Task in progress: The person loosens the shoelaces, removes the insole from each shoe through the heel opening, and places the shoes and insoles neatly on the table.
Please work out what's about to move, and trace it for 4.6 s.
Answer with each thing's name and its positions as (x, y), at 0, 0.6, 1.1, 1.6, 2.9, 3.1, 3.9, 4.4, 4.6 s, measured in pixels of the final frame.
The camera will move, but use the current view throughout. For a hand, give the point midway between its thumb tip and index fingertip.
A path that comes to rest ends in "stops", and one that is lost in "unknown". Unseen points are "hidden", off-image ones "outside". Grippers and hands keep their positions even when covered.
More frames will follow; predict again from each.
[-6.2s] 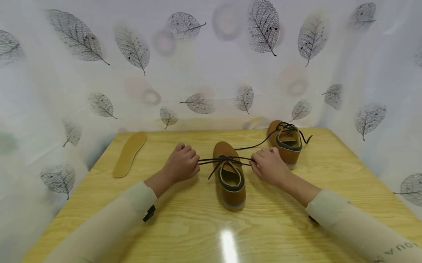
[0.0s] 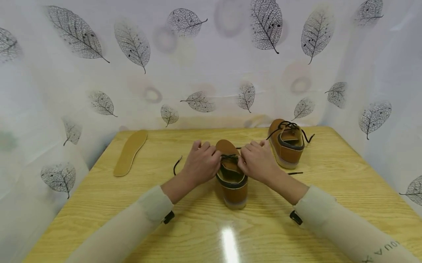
left hand: (217, 157) (210, 158) (215, 157) (229, 165) (222, 156) (223, 157) (225, 152) (227, 160) (231, 164)

